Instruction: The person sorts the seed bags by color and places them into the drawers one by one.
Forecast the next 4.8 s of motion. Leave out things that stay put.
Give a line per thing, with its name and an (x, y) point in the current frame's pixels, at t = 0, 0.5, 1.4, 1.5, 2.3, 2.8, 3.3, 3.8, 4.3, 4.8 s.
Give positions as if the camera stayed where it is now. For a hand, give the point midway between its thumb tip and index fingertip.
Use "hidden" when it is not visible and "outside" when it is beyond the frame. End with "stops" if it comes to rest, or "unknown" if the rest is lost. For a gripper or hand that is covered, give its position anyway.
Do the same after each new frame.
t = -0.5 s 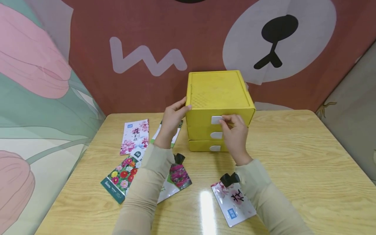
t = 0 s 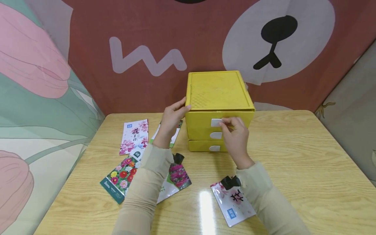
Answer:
yellow drawer with white handle: (219, 121) (219, 123) (219, 125) (219, 126) (220, 128) (221, 129) (221, 131) (222, 132) (222, 134) (223, 136)
right hand: (222, 121) (223, 124) (223, 130) (223, 131) (224, 137) (225, 140) (226, 143) (229, 150) (227, 154) (228, 158)

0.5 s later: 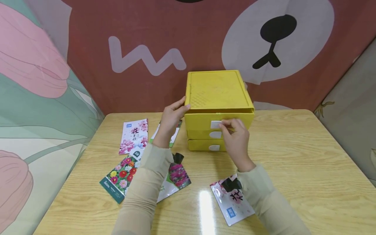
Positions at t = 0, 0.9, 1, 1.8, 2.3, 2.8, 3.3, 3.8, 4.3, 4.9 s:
yellow drawer with white handle: (219, 122) (218, 125) (219, 125) (220, 127) (220, 129) (221, 130) (222, 132) (221, 133) stops
right hand: (222, 123) (223, 129) (223, 130) (224, 137) (224, 139) (225, 143) (228, 150) (226, 153) (228, 158) (229, 160)

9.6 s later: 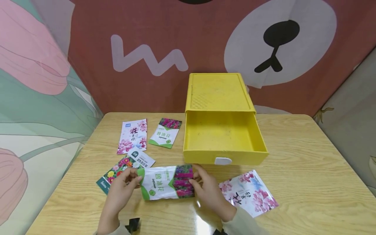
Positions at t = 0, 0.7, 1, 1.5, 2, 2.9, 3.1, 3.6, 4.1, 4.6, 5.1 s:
large green and white seed bag with purple flowers: (167, 183) (170, 185) (176, 183) (194, 171) (210, 157) (222, 132) (221, 132) (224, 133) (224, 139) (223, 142) (223, 144)
left hand: (142, 177) (145, 171) (148, 169) (162, 157) (175, 142) (187, 116) (188, 114) (196, 120) (200, 128) (201, 133) (202, 136)
right hand: (192, 173) (199, 178) (207, 176) (229, 160) (248, 145) (261, 118) (263, 118) (262, 120) (256, 128) (251, 135) (244, 139)

